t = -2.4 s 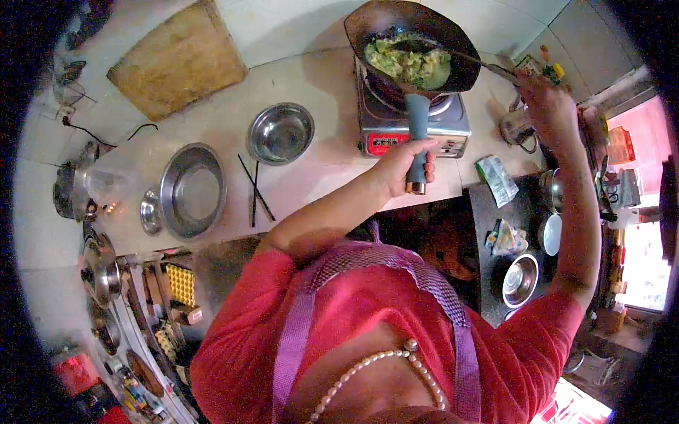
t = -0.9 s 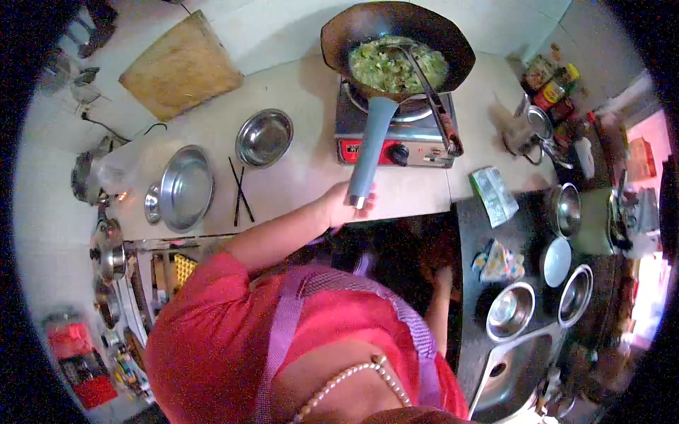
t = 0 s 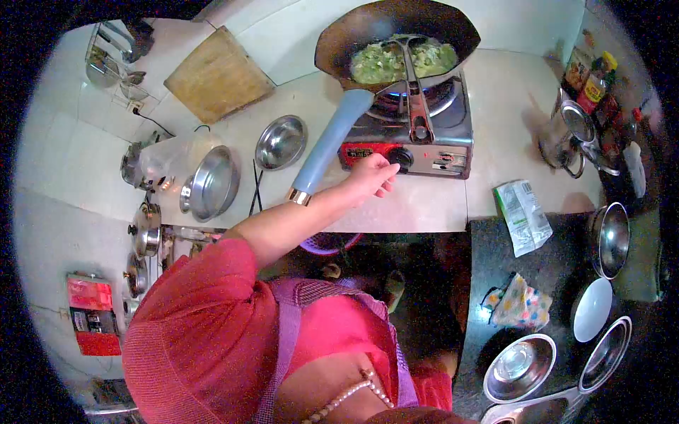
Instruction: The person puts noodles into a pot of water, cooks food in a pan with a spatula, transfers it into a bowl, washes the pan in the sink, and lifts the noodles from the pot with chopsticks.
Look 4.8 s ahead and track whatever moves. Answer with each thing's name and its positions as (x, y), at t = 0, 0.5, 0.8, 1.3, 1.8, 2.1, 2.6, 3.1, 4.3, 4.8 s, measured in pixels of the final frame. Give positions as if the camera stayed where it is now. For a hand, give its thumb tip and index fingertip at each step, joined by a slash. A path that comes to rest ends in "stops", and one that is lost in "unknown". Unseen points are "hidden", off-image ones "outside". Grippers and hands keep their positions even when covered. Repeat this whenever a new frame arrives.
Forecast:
pair of black chopsticks: (257, 189) (257, 189) (257, 189) (257, 189) (257, 189) hidden hidden hidden (141, 165) (141, 167)
left hand: (398, 166)/(391, 172) (403, 164)/(395, 178) (405, 170)/(391, 169) (290, 213)/(291, 205) (166, 262)/(168, 260) (161, 253)/(163, 252) (150, 224)/(152, 224) (151, 206)/(152, 205) (125, 196)/(129, 193) (139, 170)/(142, 171)

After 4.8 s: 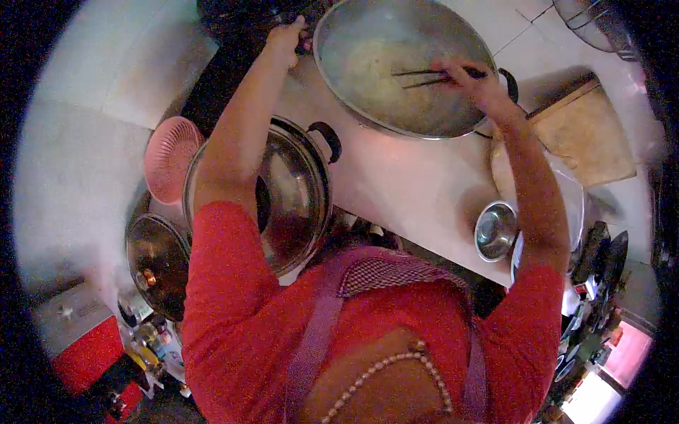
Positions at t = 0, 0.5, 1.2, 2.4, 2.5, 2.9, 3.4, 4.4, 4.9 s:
pair of black chopsticks: (433, 76) (427, 109) (442, 57) (435, 71) (456, 85) (503, 97) (439, 64) (494, 37) (426, 59)
boiled noodles: (390, 76) (412, 78) (410, 84) (403, 88) (400, 91) (406, 92) (385, 74) (414, 54) (401, 83)
left hand: (304, 23)/(305, 28) (317, 42)/(315, 49) (326, 29)/(323, 34) stops
right hand: (449, 63)/(441, 68) (434, 120)/(428, 113) (454, 52)/(450, 52) (447, 61)/(441, 64) (467, 73)/(463, 79) (517, 74)/(507, 91) (464, 42)/(451, 53) (540, 62)/(515, 46) (439, 49)/(439, 57)

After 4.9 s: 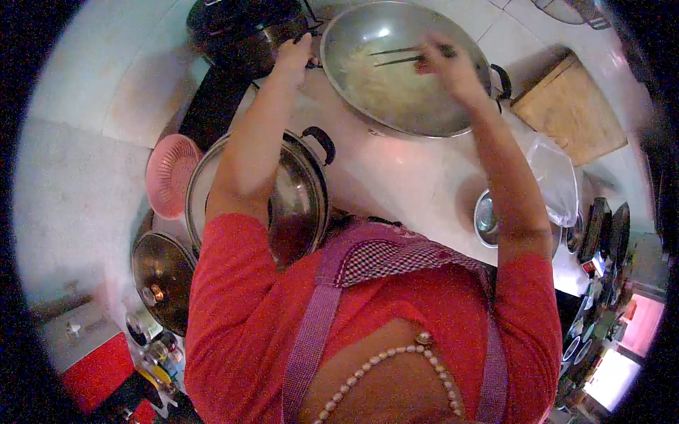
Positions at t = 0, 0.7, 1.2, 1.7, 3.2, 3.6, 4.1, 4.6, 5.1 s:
pair of black chopsticks: (408, 55) (446, 79) (448, 75) (471, 78) (452, 71) (404, 55) (415, 44) (495, 13) (430, 54)
boiled noodles: (387, 79) (383, 78) (390, 81) (392, 79) (380, 75) (378, 72) (376, 65) (406, 49) (389, 76)
right hand: (419, 44)/(420, 51) (455, 56)/(453, 68) (451, 63)/(449, 67) (490, 53)/(482, 65) (454, 62)/(458, 50) (414, 42)/(424, 44) (450, 43)/(434, 42) (528, 16)/(509, 11) (437, 44)/(441, 50)

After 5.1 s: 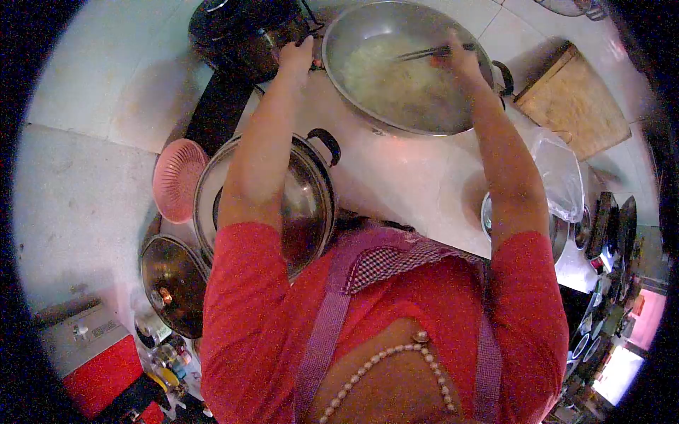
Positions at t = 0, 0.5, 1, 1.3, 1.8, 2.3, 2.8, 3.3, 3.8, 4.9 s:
pair of black chopsticks: (430, 53) (499, 61) (455, 184) (463, 173) (463, 173) (463, 173) (463, 173) (463, 173) (463, 173) (501, 184)
clear plastic bag of noodles: (554, 172) (554, 172) (554, 172) (554, 172) (585, 182) (579, 329) outside hidden hidden hidden
left hand: (314, 38)/(310, 46) (310, 41)/(305, 47) (302, 41)/(296, 42) (483, 197)/(484, 156) (611, 115)/(607, 127) (609, 302)/(603, 310) (528, 318)/(531, 313) (526, 259)/(527, 254) (476, 195)/(468, 179) (484, 207)/(491, 193)
right hand: (436, 42)/(440, 49) (525, 44)/(515, 57) (451, 209)/(454, 200) (506, 232)/(509, 220) (565, 258)/(571, 251) (561, 299)/(574, 293) outside outside (523, 355)/(527, 350) (571, 297)/(570, 292)

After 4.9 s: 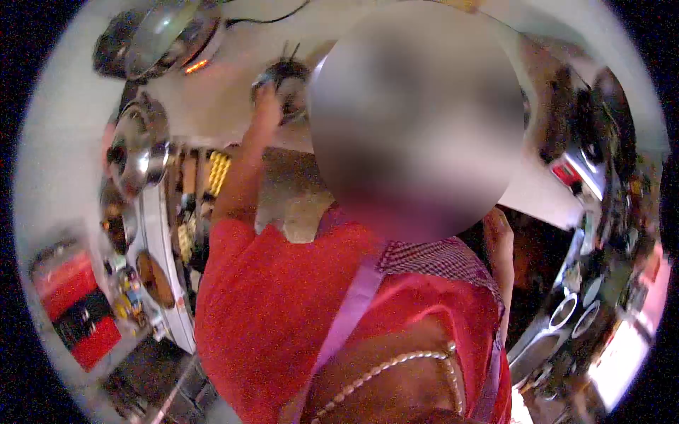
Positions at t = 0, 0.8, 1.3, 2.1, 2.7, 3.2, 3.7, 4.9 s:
long metal spatula: hidden (624, 195) (652, 168) (629, 177) (643, 190) (659, 208) hidden (629, 160)
pair of black chopsticks: (286, 66) (288, 89) stops
medium steel bowl: (502, 101) (502, 101) (504, 104) (525, 122) (609, 98) (635, 131) (627, 128) (591, 90)
left hand: (274, 97)/(272, 80) (465, 142)/(460, 133) (488, 116)/(483, 114) (508, 150)/(504, 140) (603, 116)/(598, 102) (633, 135)/(629, 125) (625, 128)/(622, 122) (582, 102)/(578, 89)
right hand: (488, 218)/(487, 208) (622, 212)/(636, 201) unknown

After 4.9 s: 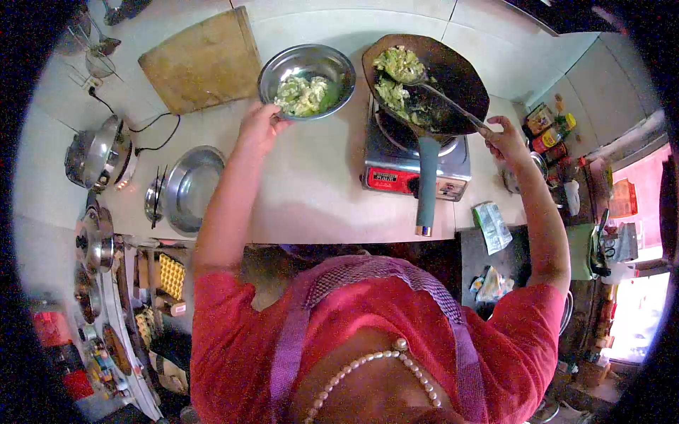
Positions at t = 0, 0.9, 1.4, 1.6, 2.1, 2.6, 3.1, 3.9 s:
long metal spatula: (448, 102) (500, 89) (511, 88) (501, 107) (446, 107) (449, 102) (488, 76) (496, 95)
medium steel bowl: (307, 83) (412, 76) (350, 72) (318, 93) (302, 118) (320, 93) (387, 66) (314, 115)
left hand: (276, 105)/(278, 97) (380, 80)/(376, 76) (316, 86)/(319, 81) (287, 111)/(290, 102) (270, 139)/(268, 135) (280, 113)/(283, 106) (355, 69)/(352, 67) (282, 131)/(284, 124)
right hand: (481, 129)/(489, 124) (554, 177)/(561, 149) (553, 149)/(554, 133) (548, 134)/(550, 119) (490, 133)/(490, 132) (489, 130)/(494, 124) (547, 142)/(558, 117) (544, 180)/(542, 166)

